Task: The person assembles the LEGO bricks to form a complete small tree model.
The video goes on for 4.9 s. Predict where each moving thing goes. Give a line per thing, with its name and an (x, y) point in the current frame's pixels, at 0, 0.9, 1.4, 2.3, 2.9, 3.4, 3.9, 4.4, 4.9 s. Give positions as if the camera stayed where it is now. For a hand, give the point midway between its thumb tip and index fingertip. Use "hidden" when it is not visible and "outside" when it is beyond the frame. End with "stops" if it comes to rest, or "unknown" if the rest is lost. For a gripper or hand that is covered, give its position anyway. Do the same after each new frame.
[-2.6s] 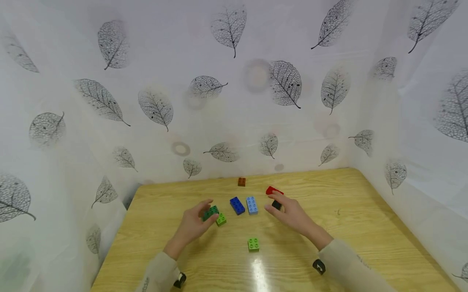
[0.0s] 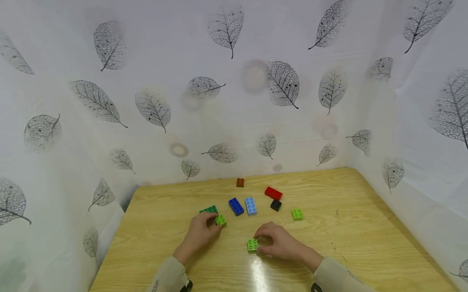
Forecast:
lime green square LEGO brick: (221, 221) (236, 226) (244, 233) (250, 239) stops
left hand: (219, 222) (236, 228) (243, 235) (250, 243) stops

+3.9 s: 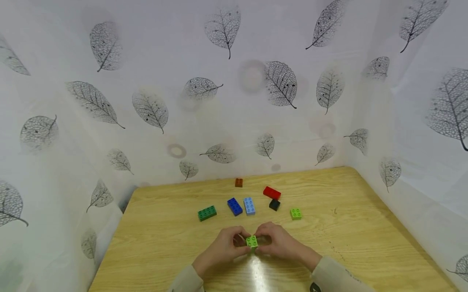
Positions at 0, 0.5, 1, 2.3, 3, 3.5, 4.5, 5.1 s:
lime green square LEGO brick: (295, 213) (295, 213) (295, 213) (295, 213) (295, 213) (295, 214) (281, 217) (271, 221)
right hand: (253, 246) (253, 246) (254, 247) (290, 212) (295, 214) (295, 214) (282, 219) (272, 223)

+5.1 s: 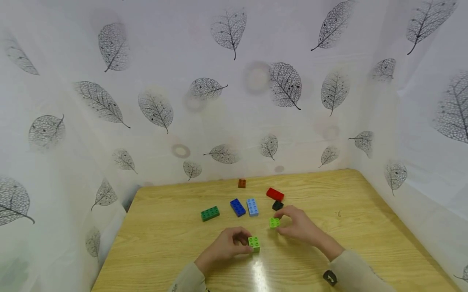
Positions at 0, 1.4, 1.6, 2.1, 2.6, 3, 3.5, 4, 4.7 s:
lime green square LEGO brick: (274, 222) (255, 237) stops
right hand: (275, 224) (254, 240) stops

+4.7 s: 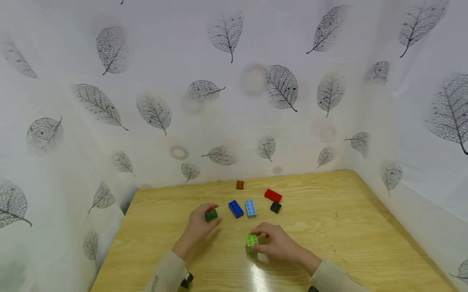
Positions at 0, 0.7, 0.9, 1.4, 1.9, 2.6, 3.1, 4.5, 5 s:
dark green long LEGO brick: (210, 215) (208, 214) (208, 214) (208, 216) (213, 218) (223, 224) (233, 228) (242, 238) (243, 238)
left hand: (219, 213) (209, 213) (208, 214) (208, 218) (213, 220) (223, 225) (234, 230) (242, 242) (243, 243)

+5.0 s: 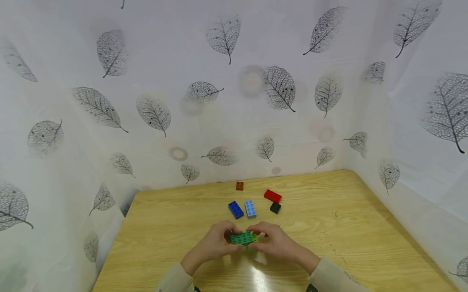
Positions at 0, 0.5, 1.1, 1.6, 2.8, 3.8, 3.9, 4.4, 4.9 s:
right hand: (247, 240) (247, 241) (247, 242) (246, 243) (272, 195) stops

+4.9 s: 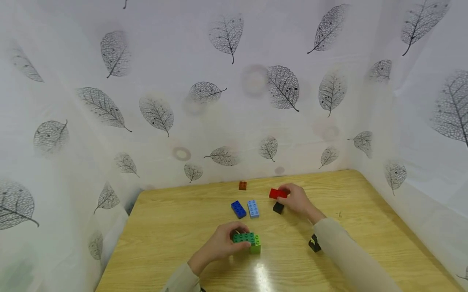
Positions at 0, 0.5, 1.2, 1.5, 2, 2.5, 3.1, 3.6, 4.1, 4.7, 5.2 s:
red long LEGO brick: (279, 194) (271, 203) (267, 220) (265, 226) (264, 232) stops
left hand: (250, 238) (250, 239) (250, 239) (250, 239) (250, 239) (250, 239) (250, 239) (250, 239) (250, 239) (244, 229) (233, 212)
right hand: (278, 194) (271, 204) (266, 222) (265, 227) (263, 234) (264, 238) (256, 239) stops

